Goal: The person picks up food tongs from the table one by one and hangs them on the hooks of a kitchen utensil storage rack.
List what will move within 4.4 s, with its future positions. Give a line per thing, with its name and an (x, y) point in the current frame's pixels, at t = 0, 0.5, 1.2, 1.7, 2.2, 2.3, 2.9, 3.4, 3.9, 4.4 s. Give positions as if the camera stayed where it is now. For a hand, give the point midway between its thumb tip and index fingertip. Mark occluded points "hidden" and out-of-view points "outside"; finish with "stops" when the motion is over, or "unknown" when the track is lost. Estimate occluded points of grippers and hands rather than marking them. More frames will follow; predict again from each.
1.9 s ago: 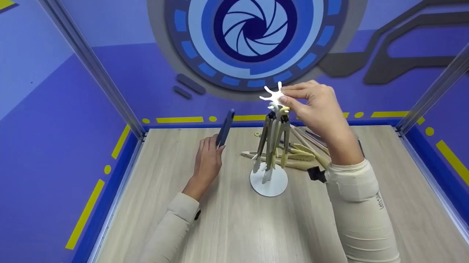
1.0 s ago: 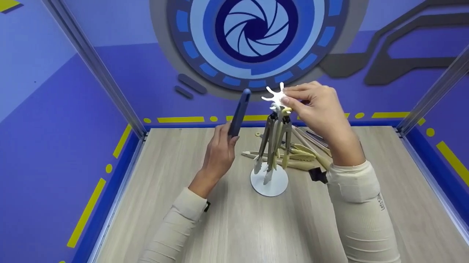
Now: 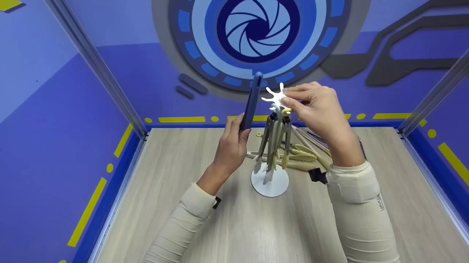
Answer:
dark blue tongs: (250, 109) (255, 113) (263, 117) (263, 119) (264, 119) (263, 119) (267, 122) (268, 96) stops
left hand: (251, 124) (254, 127) (259, 131) (259, 134) (260, 132) (260, 132) (260, 134) (238, 150) (266, 146) (300, 114)
right hand: (284, 99) (283, 99) (284, 99) (283, 99) (283, 99) (283, 99) (300, 96) (344, 129) (342, 149) (338, 152)

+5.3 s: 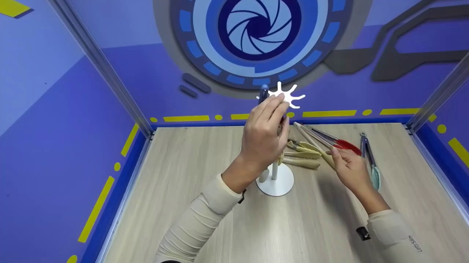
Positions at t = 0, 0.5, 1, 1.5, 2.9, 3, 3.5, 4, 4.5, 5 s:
white utensil rack: (278, 139) (278, 141) (267, 140) (258, 139) stops
beige tongs: (295, 161) (295, 161) (295, 161) (295, 161) (276, 156) (274, 155) (274, 153) (275, 152) (279, 144) (279, 121)
left hand: (289, 113) (287, 115) (269, 113) (262, 106) (268, 111) stops
right hand: (331, 154) (325, 154) (320, 153) (305, 152) (279, 161) (279, 161) (280, 161) (281, 163) (288, 153) (292, 132)

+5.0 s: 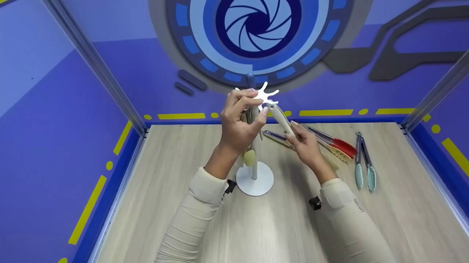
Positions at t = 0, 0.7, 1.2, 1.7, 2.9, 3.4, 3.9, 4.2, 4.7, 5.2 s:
beige tongs: (285, 124) (285, 112) (284, 105) (281, 109) (268, 115) (267, 115) (268, 116) (269, 116) (265, 118) (265, 118)
right hand: (290, 132) (286, 120) (283, 113) (281, 115) (266, 122) (266, 122) (268, 121) (267, 127) (289, 133) (307, 141)

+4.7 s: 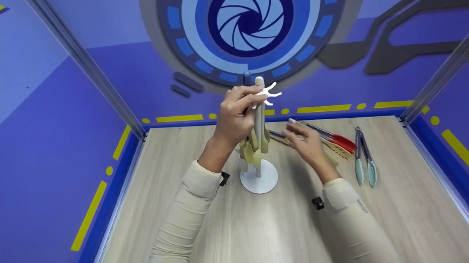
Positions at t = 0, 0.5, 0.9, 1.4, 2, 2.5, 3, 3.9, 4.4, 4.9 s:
yellow and steel tongs: (284, 139) (284, 139) (284, 139) (283, 143) (281, 143) (279, 140) (279, 141) (264, 132) (235, 135) hidden
right hand: (286, 131) (306, 138) (292, 136) (286, 141) (288, 142) (287, 142) (288, 144) (292, 135) (290, 129) (287, 128)

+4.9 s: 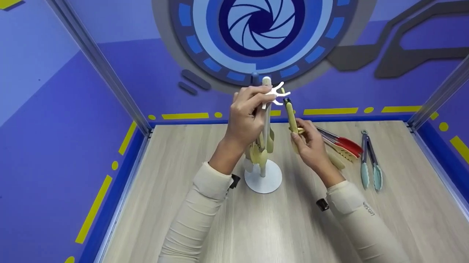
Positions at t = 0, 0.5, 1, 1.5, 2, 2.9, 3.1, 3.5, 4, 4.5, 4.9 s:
yellow and steel tongs: (292, 120) (293, 115) (291, 115) (291, 115) (285, 120) (277, 121) stops
cream tongs with slotted tan tips: (331, 149) (331, 149) (331, 149) (331, 149) (331, 149) (331, 149) (331, 149) (331, 149) (331, 149) (331, 149) (320, 139)
right hand: (294, 129) (293, 124) (292, 123) (292, 124) (285, 130) (278, 132) (275, 133) (280, 131) (305, 124) (332, 127) (324, 138)

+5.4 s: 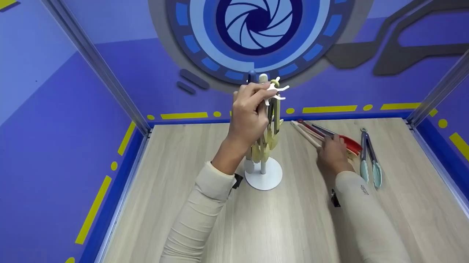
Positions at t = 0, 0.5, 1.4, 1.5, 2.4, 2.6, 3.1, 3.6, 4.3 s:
cream tongs with slotted tan tips: (316, 141) (314, 143) (314, 144) (313, 145) (325, 131) (323, 127) (313, 128) (306, 121) (298, 118)
right hand: (322, 147) (318, 152) (319, 154) (320, 153) (330, 147) (327, 144) (314, 144) (306, 139) (304, 136)

